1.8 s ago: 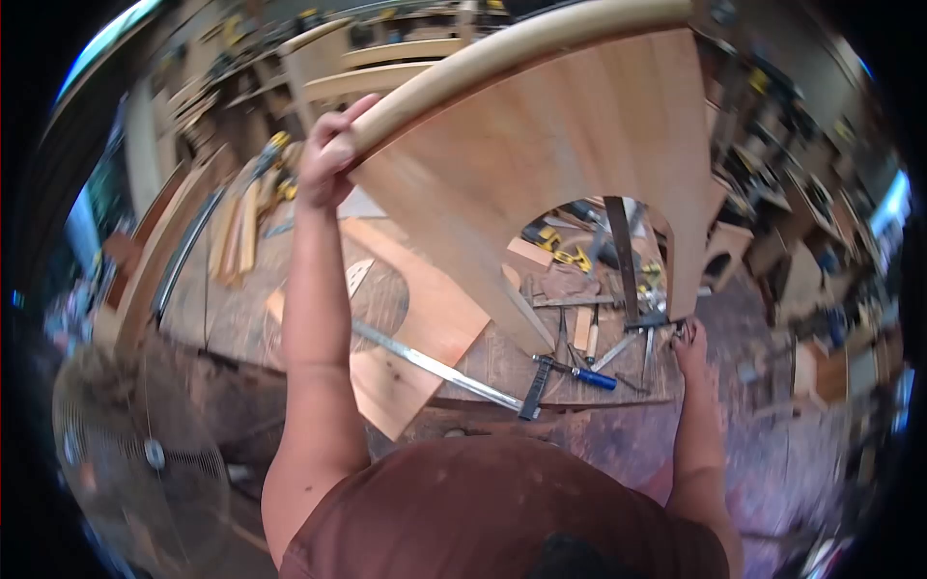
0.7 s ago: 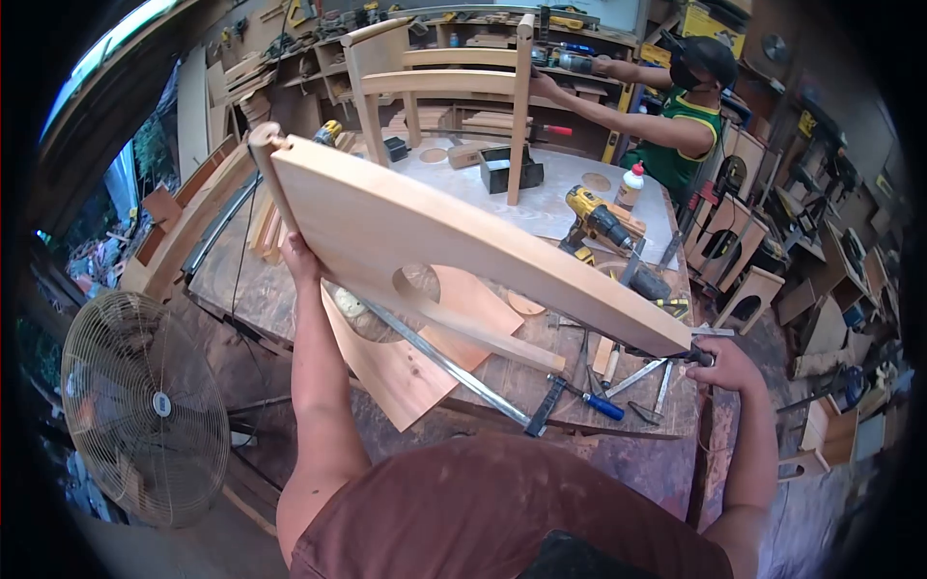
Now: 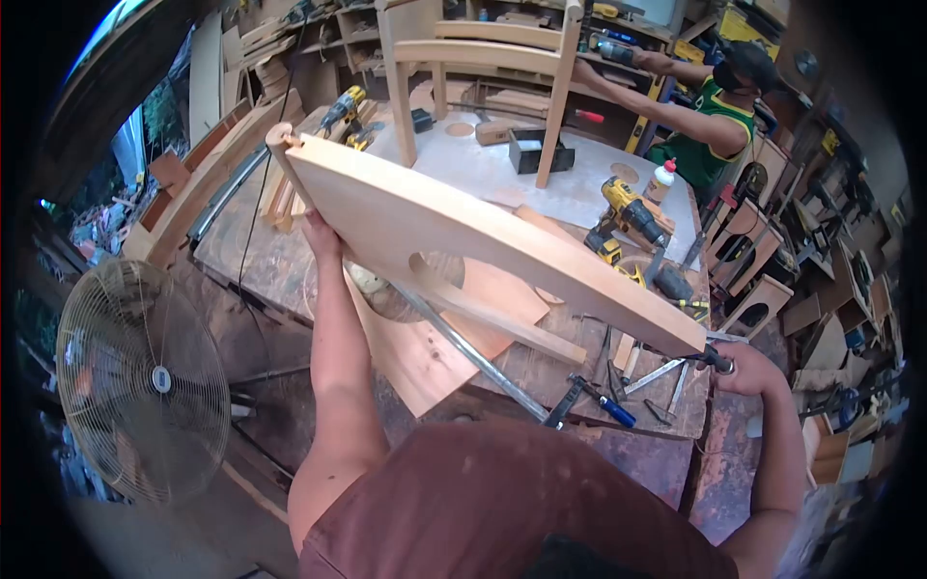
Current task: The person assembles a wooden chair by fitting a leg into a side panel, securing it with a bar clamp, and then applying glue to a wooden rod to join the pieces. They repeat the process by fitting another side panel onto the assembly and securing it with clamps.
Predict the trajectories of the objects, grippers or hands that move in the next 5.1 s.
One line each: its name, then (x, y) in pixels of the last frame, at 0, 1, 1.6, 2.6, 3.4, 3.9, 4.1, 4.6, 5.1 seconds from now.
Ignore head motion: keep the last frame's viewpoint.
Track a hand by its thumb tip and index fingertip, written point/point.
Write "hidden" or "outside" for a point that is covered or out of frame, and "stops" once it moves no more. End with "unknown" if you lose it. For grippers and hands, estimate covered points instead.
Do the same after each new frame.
arched wooden side panel with round rod: (456, 246) (447, 221) (459, 235) (476, 232) (464, 236) (479, 235) (499, 244) (455, 229) (454, 220)
long bar clamp with blue handle: (702, 355) (552, 281) (564, 278) (581, 287) (581, 292) (675, 300) (688, 302) (704, 322) (702, 322)
left hand: (304, 206)/(329, 196) (574, 524)/(596, 433) (492, 236)/(462, 181) (494, 234)/(466, 179) (492, 237)/(464, 181) (494, 234)/(466, 178) (501, 238)/(477, 178) (684, 334)/(675, 296) (682, 328)/(672, 293)
right hand: (717, 378)/(707, 364) (714, 343)/(715, 331) (713, 344)/(706, 326) (724, 356)/(710, 339) (730, 363)/(718, 351) (733, 340)/(736, 313) (730, 359)/(726, 344) (729, 348)/(731, 332) (727, 361)/(726, 341)

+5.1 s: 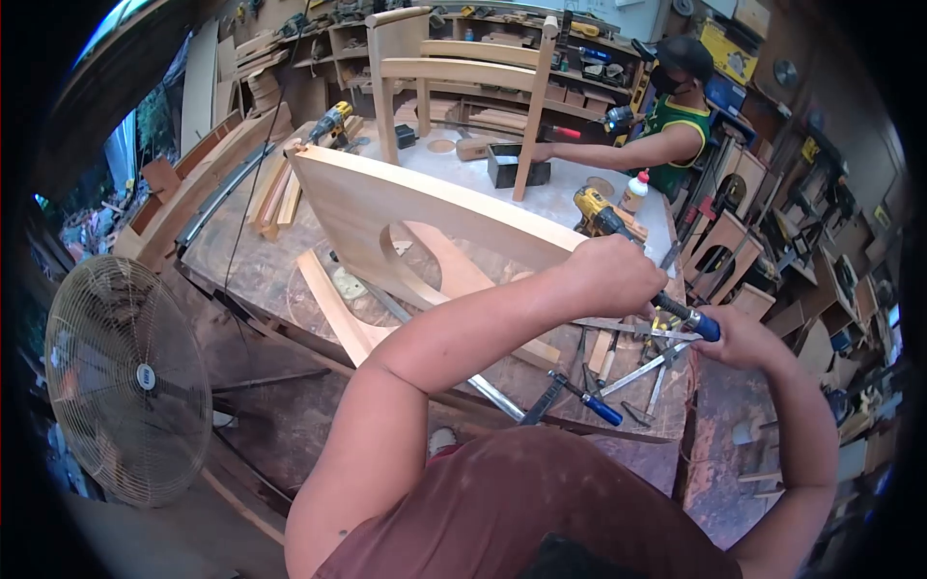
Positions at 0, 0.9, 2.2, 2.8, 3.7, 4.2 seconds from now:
arched wooden side panel with round rod: (427, 217) (429, 220) (439, 231) (425, 234) (418, 238) (439, 240)
long bar clamp with blue handle: (663, 304) (504, 268) (486, 266) (473, 287) (497, 308) (497, 308)
left hand: (645, 313)/(635, 281) (653, 315)/(636, 287) (651, 319)/(645, 291) (640, 315)/(642, 287) (336, 186)/(323, 157) (319, 206)/(324, 201)
right hand: (697, 347)/(694, 329) (697, 345)/(700, 323) (688, 343)/(695, 321) (659, 335)/(664, 313) (638, 324)/(641, 309) (609, 289)/(619, 248)

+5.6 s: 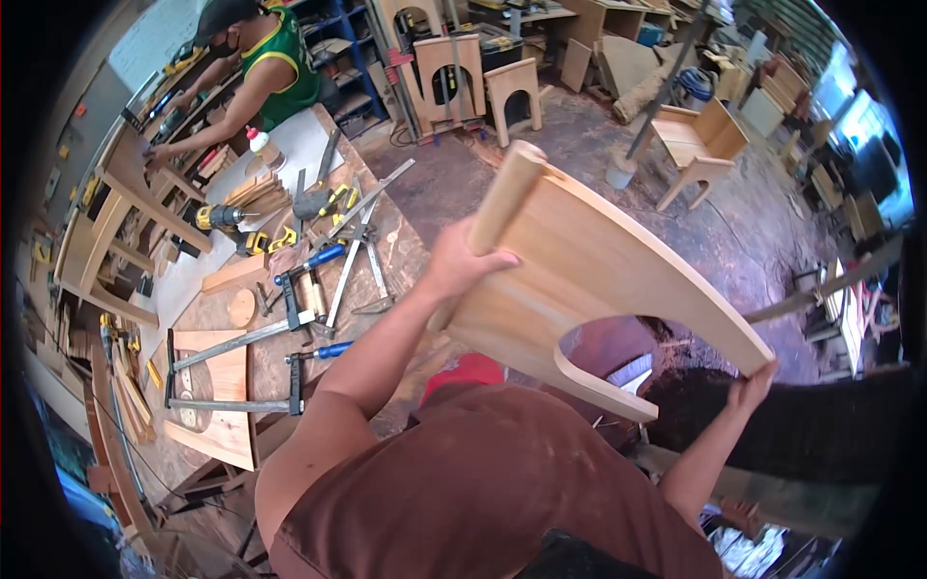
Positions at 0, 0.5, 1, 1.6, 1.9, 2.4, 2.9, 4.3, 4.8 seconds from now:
arched wooden side panel with round rod: (587, 282) (634, 189) (575, 116) (494, 95) (501, 94) (529, 94) (522, 98) (507, 100) (507, 100)
left hand: (514, 251)/(498, 219) (575, 118)/(569, 103) (570, 62)/(560, 52) (524, 65)/(518, 60) (519, 62)/(512, 56) (512, 72)/(508, 71) (506, 80)/(503, 79) (432, 78)/(424, 75) (426, 52)/(423, 51)
right hand: (777, 357)/(768, 341) (786, 227)/(778, 223) (658, 112)/(657, 122) (529, 63)/(525, 58) (530, 58)/(525, 57) (541, 67)/(537, 66) (533, 72)/(529, 70) (457, 40)/(453, 35) (449, 44)/(448, 44)

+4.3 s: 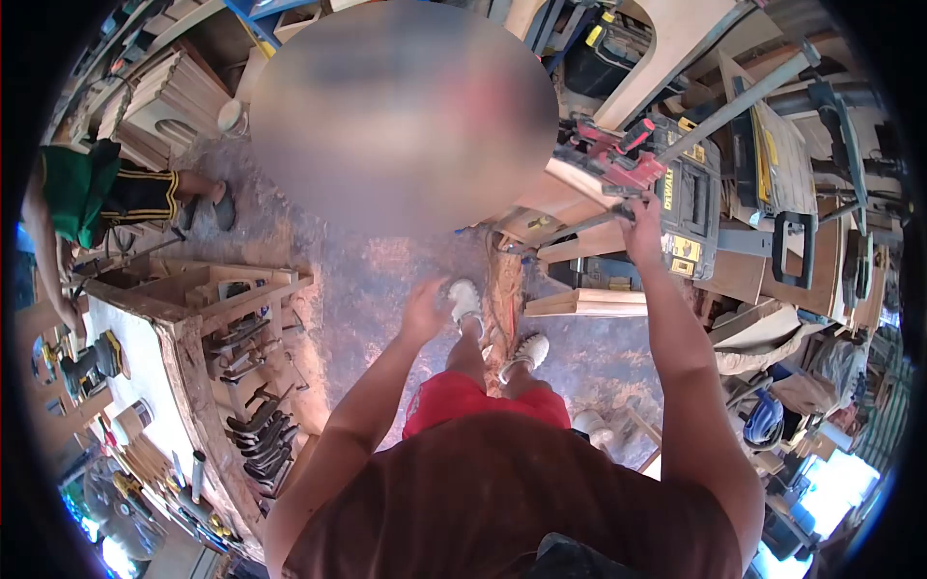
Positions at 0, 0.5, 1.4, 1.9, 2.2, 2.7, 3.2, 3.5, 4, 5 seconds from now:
arched wooden panel with clamps attached: (565, 203) (513, 246) (436, 342) (446, 497) (433, 552) outside outside outside (247, 564) (223, 549)
left hand: (452, 300)/(445, 274) (493, 248)/(499, 218) (387, 379)/(375, 363) (449, 542)/(428, 540) (450, 578)/(436, 575) outside outside outside (238, 556)/(230, 548) (211, 520)/(206, 512)
right hand: (619, 216)/(628, 197) (563, 277)/(562, 267) (502, 364)/(481, 345) (474, 500)/(451, 508) (431, 560)/(417, 566) outside outside outside (268, 566)/(256, 561) (259, 553)/(255, 553)

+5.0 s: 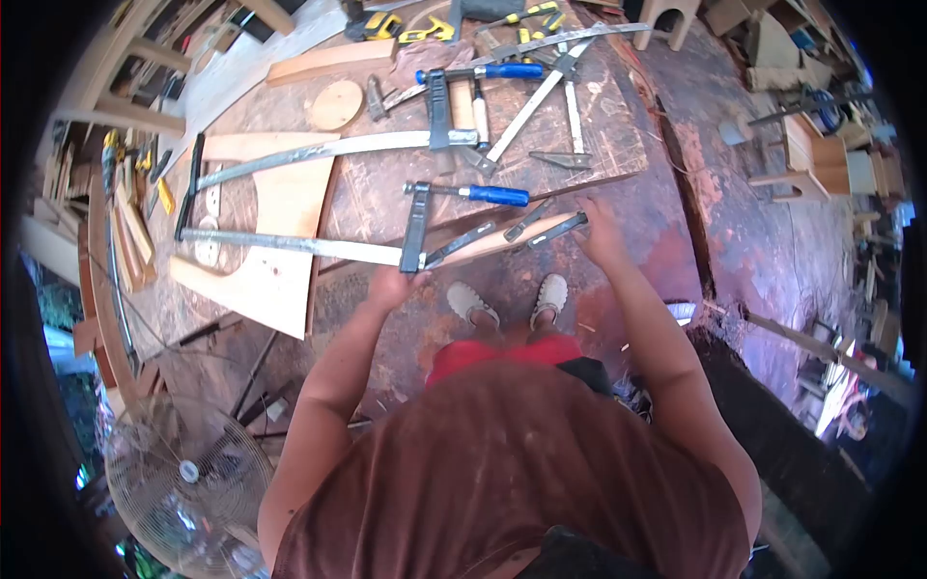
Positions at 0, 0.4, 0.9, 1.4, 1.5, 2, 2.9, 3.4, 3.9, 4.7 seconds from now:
long bar clamp with blue handle: (348, 145) (348, 145) (348, 145) (348, 145) (348, 145) (348, 145) (310, 155) (384, 93) (401, 72) (440, 59)
long bar clamp with blue handle: (304, 245) (304, 245) (304, 245) (260, 237) (262, 240) (310, 153) (319, 159) (388, 101) (403, 80) (440, 66)
arched wooden panel with clamps attached: (500, 239) (478, 247) stops
left hand: (426, 274)/(417, 250) (400, 326)/(379, 310) (243, 311)/(239, 312) (201, 250)/(209, 241) (207, 245)/(215, 237) (229, 166)/(241, 165) (209, 169)/(230, 162) (274, 97)/(305, 90) (251, 257)/(244, 245) (176, 270)/(163, 268)
right hand: (576, 229)/(580, 196) (577, 239)/(570, 207) (488, 243)/(483, 210) (317, 272)/(325, 249) (312, 276)/(321, 249) (353, 162)/(362, 140) (376, 165)/(380, 148) (511, 131)/(516, 111) (509, 101)/(526, 81) (315, 234)/(325, 188)

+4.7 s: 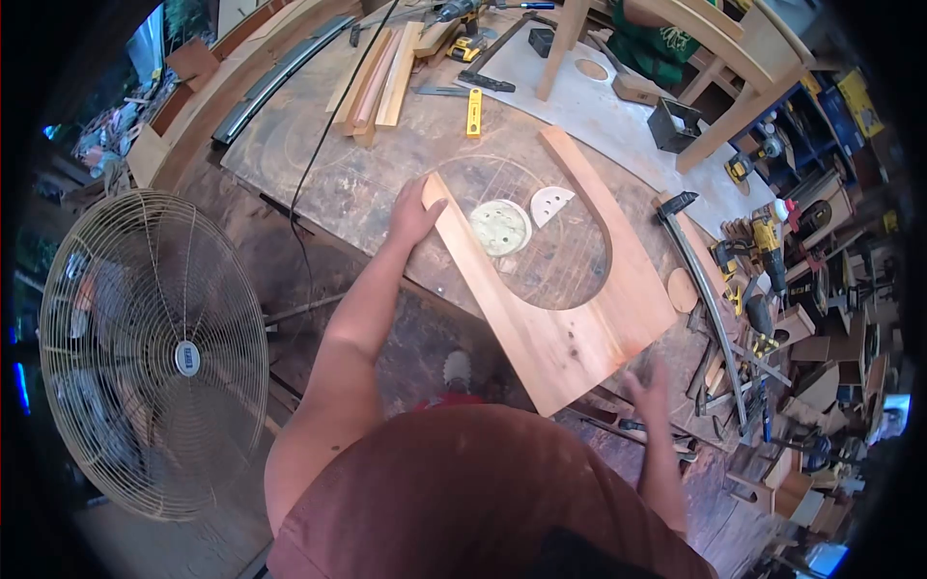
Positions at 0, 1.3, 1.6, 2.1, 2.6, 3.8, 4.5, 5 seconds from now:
flat U-shaped wooden panel: (565, 311) (541, 246) (483, 191) (431, 149) (408, 143) (532, 213) stops
arched wooden panel with clamps attached: (623, 427) (623, 427) (623, 427) (623, 427) (623, 427) (659, 444) (647, 467) (616, 466)
left hand: (443, 199)/(425, 172) (354, 181)/(349, 176) (309, 160)/(290, 157) (291, 152)/(274, 151) (340, 177)/(335, 175) (703, 549)/(697, 543) (576, 426)/(581, 408) (552, 419)/(561, 407)
right hand: (634, 371)/(661, 350) (581, 286)/(577, 293) (536, 205)/(537, 216) (464, 167)/(471, 179) (552, 329)/(559, 317) (682, 459)/(700, 448) (641, 484)/(654, 475) (609, 478)/(617, 468)

